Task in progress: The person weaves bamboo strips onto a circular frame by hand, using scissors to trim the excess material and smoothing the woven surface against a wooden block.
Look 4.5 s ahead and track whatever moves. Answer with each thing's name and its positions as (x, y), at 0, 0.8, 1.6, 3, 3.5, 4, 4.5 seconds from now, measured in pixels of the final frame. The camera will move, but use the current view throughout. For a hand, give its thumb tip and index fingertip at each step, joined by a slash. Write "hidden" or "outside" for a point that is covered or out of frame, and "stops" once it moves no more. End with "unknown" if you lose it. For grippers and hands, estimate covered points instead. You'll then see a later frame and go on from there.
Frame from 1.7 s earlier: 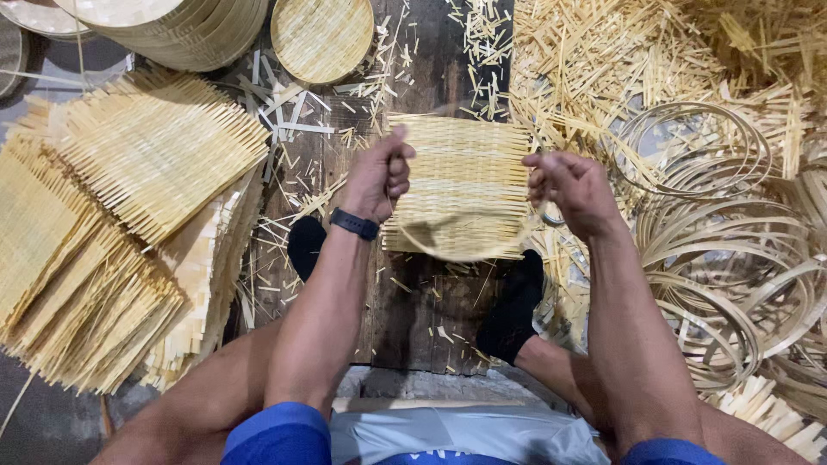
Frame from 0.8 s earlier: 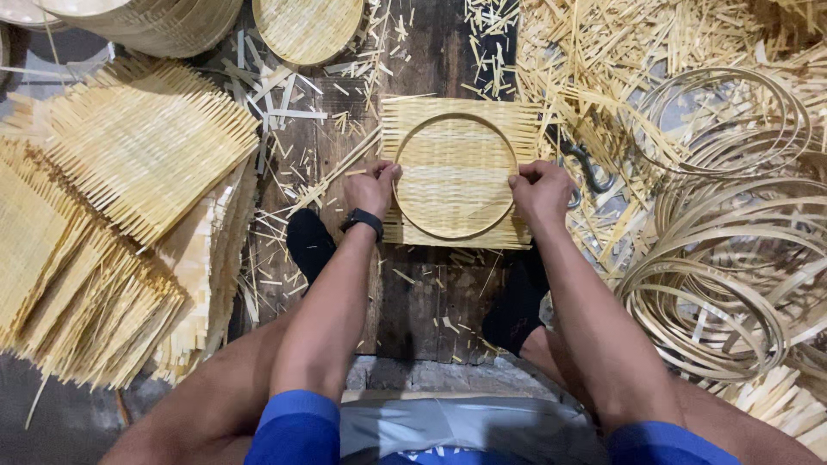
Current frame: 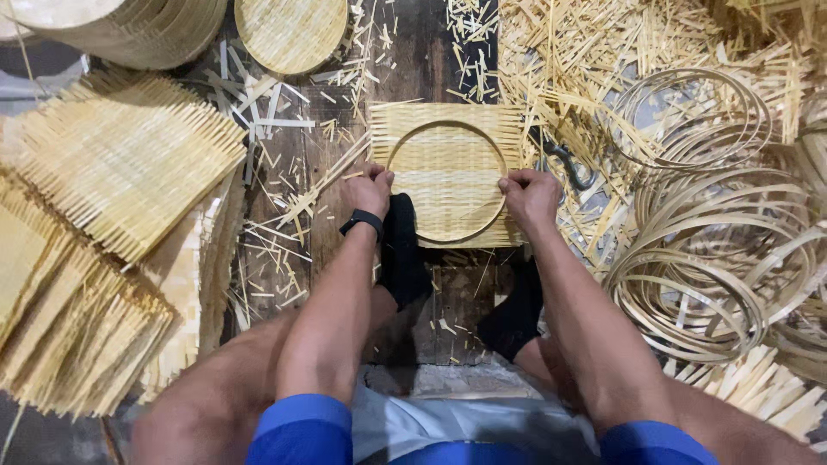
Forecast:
woven bamboo mat: (447, 176) (459, 179) (447, 190) (466, 133) (433, 186) (442, 187) (440, 185)
bamboo hoop: (446, 181) (457, 191) (447, 189) (466, 136) (432, 186) (442, 187) (440, 185)
large metal scissors: (560, 155) (560, 155) (560, 155) (560, 155) (544, 181) (609, 133) (595, 161)
left hand: (389, 174)/(383, 174) (447, 138)/(442, 120) (440, 116)/(441, 123) (449, 144)/(424, 138) (463, 202)/(395, 154) (468, 201)/(406, 160) (460, 205)/(416, 144)
right hand: (504, 181)/(511, 177) (414, 250)/(422, 201) (463, 123)/(463, 124) (620, 192)/(627, 194) (554, 212)/(558, 193) (596, 158)/(611, 167) (560, 204)/(561, 203)

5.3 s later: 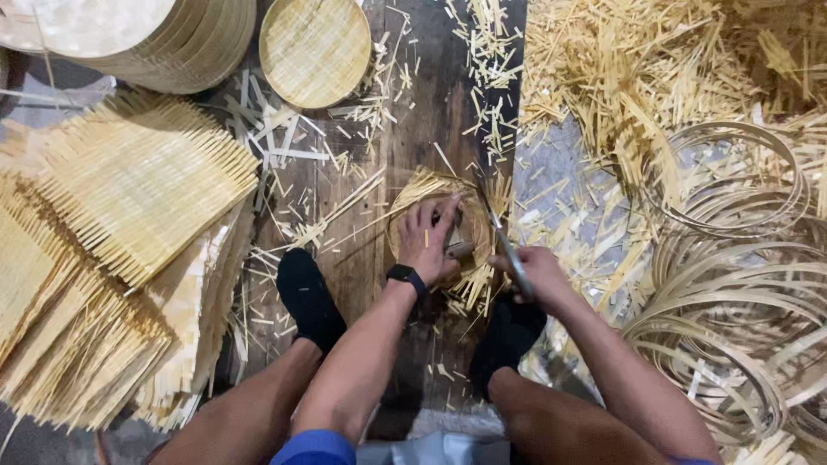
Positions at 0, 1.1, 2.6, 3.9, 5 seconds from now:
large metal scissors: (503, 242) (527, 226) (520, 218) (511, 214) (570, 192)
left hand: (449, 264)/(456, 196) (462, 271)/(467, 202) (477, 254)/(423, 198) (452, 265)/(455, 203) (469, 269)/(475, 228)
right hand: (491, 256)/(498, 273) (538, 241)/(562, 234) (546, 238)/(561, 220) (517, 229)/(545, 207) (547, 222)/(570, 210)

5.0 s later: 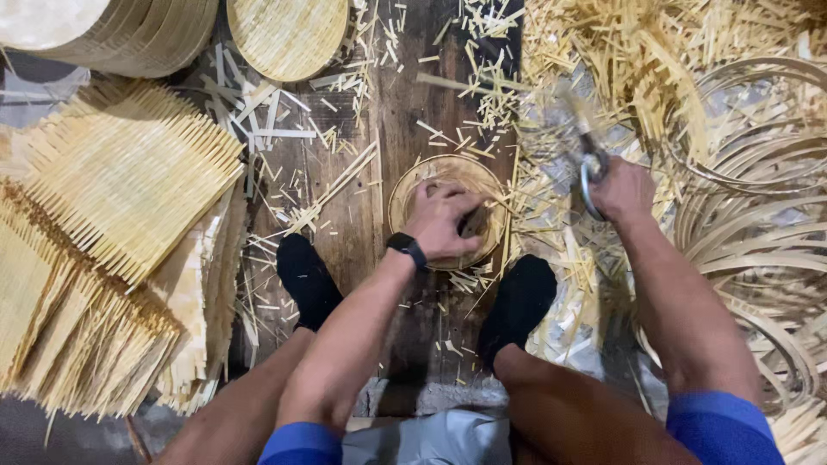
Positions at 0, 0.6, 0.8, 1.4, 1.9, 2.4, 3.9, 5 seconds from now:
woven bamboo mat: (448, 212) (458, 227) (456, 224) (464, 219) (457, 202) (471, 207) (440, 7) hidden
bamboo hoop: (448, 212) (458, 227) (456, 224) (464, 219) (457, 202) (471, 207) (440, 7) hidden
round wooden mold with block handle: (451, 214) (456, 234) (456, 231) (462, 223) (458, 206) (481, 228) (562, 246) (457, 179)
woven bamboo mat: (133, 178) (133, 178) (133, 178) (133, 178) (133, 178) (133, 178) (133, 178) (106, 183)
left hand: (478, 244)/(483, 200) (461, 171)/(452, 168) (461, 171)/(453, 168) (412, 211)/(407, 209) (434, 248)/(441, 251) (442, 256)/(430, 226) (414, 102)/(412, 100) (140, 208)/(141, 216)
right hand: (563, 188)/(590, 173) (504, 214)/(519, 221) (503, 209)/(513, 216) (514, 221)/(518, 228) (497, 237)/(494, 246) (505, 233)/(486, 211) (597, 265)/(576, 238) (519, 231)/(508, 235)

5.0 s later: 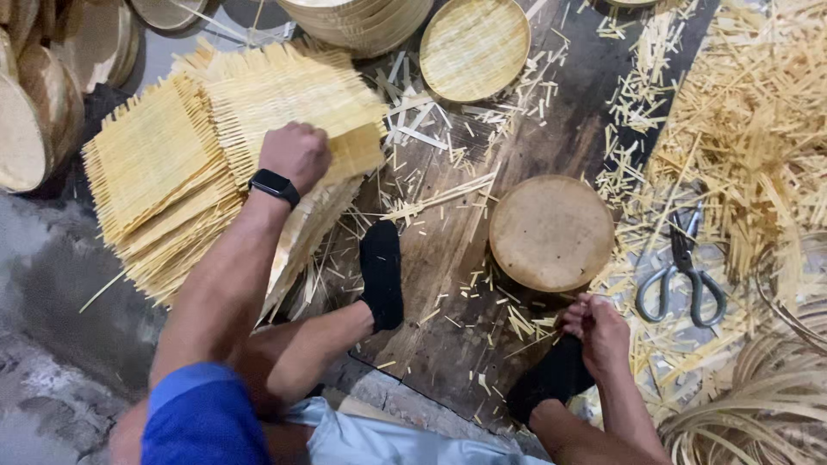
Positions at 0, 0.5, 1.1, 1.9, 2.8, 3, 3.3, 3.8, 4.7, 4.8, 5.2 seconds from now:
woven bamboo mat: (308, 114) (561, 237) (539, 235) (565, 235) stops
woven bamboo mat: (282, 114) (359, 153) stops
bamboo hoop: hidden hidden hidden outside (622, 388) (568, 398) (583, 398) (580, 294) (560, 242) stops
left hand: (318, 142)/(313, 149) (538, 308)/(552, 291) (495, 225)/(479, 215) (552, 226)/(535, 190) (610, 293)/(631, 287) (587, 257)/(585, 296) (565, 235)/(548, 294) (512, 200)/(522, 216) (496, 204)/(503, 195) (502, 212)/(501, 200) (506, 220)/(501, 210)
right hand: (593, 299)/(578, 301) (610, 269)/(613, 256) (685, 264)/(699, 260) outside (645, 329)/(670, 310) (570, 322)/(582, 313) (557, 312)/(563, 305) (718, 276)/(668, 277) (631, 262)/(639, 257) (623, 259)/(632, 250) (627, 257)/(637, 250)

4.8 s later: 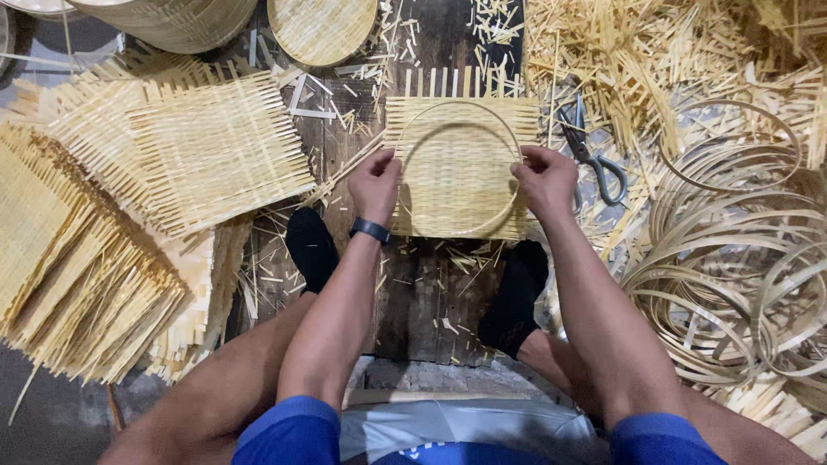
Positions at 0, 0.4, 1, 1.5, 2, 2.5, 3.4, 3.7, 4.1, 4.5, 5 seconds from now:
large metal scissors: (584, 154) (584, 154) (584, 154) (584, 154) (584, 154) (584, 154) (584, 154) (584, 154) (570, 171) (569, 221) (538, 186)
woven bamboo mat: (461, 164) (461, 164) (461, 164) (461, 164) (487, 148) (466, 159) (464, 152) (443, 172) (444, 171) (449, 168) (451, 179)
bamboo hoop: (459, 168) (461, 167) (463, 166) (464, 165) (478, 157) (466, 157) (464, 152) (441, 174) (441, 172) (446, 169) (448, 178)
left hand: (395, 160)/(390, 148) (403, 167)/(396, 159) (406, 163)/(398, 158) (407, 159)/(399, 155) (468, 103)/(466, 102) (464, 94)/(463, 99) (472, 133)/(446, 119) (416, 221)/(432, 202) (475, 180)/(405, 135) (467, 194)/(437, 133) (463, 199)/(440, 132)
right hand: (517, 165)/(522, 154) (520, 162)/(527, 152) (520, 164)/(525, 158) (520, 160)/(526, 156) (439, 223)/(438, 180) (482, 97)/(479, 98) (606, 107)/(616, 134) (582, 202)/(594, 193) (568, 202)/(589, 187) (551, 242)/(556, 259) (516, 200)/(533, 218)

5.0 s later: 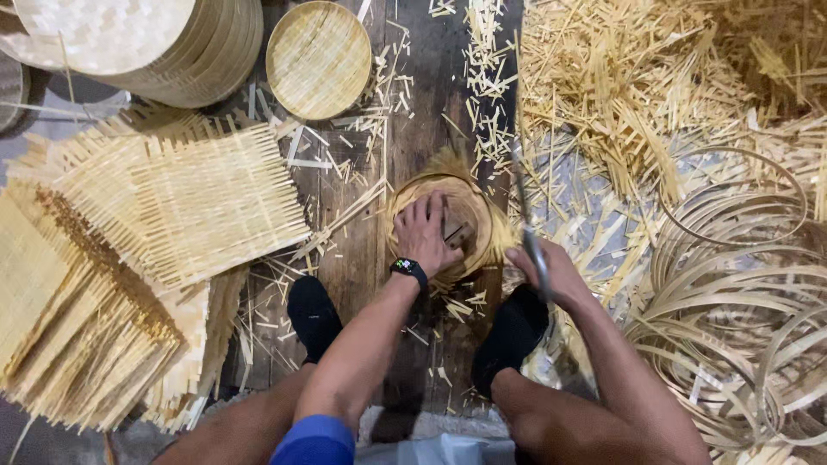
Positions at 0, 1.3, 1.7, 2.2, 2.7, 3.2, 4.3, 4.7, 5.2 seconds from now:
large metal scissors: (531, 243) (514, 219) (518, 215) (528, 205) (514, 215) (526, 220) stops
left hand: (458, 248)/(434, 183) (444, 252)/(481, 225) (494, 240)/(450, 207) (471, 269)/(462, 218) (464, 280)/(476, 232) (464, 275)/(457, 206) (458, 261)/(481, 229) (456, 256)/(480, 258) (456, 276)/(468, 271)
right hand: (511, 253)/(529, 270) (531, 230)/(550, 227) (532, 231)/(555, 225) (534, 228)/(560, 224) (524, 231)/(550, 221) (533, 229)/(556, 222) (531, 229)/(556, 219) (536, 231)/(552, 219) (535, 233)/(555, 229)

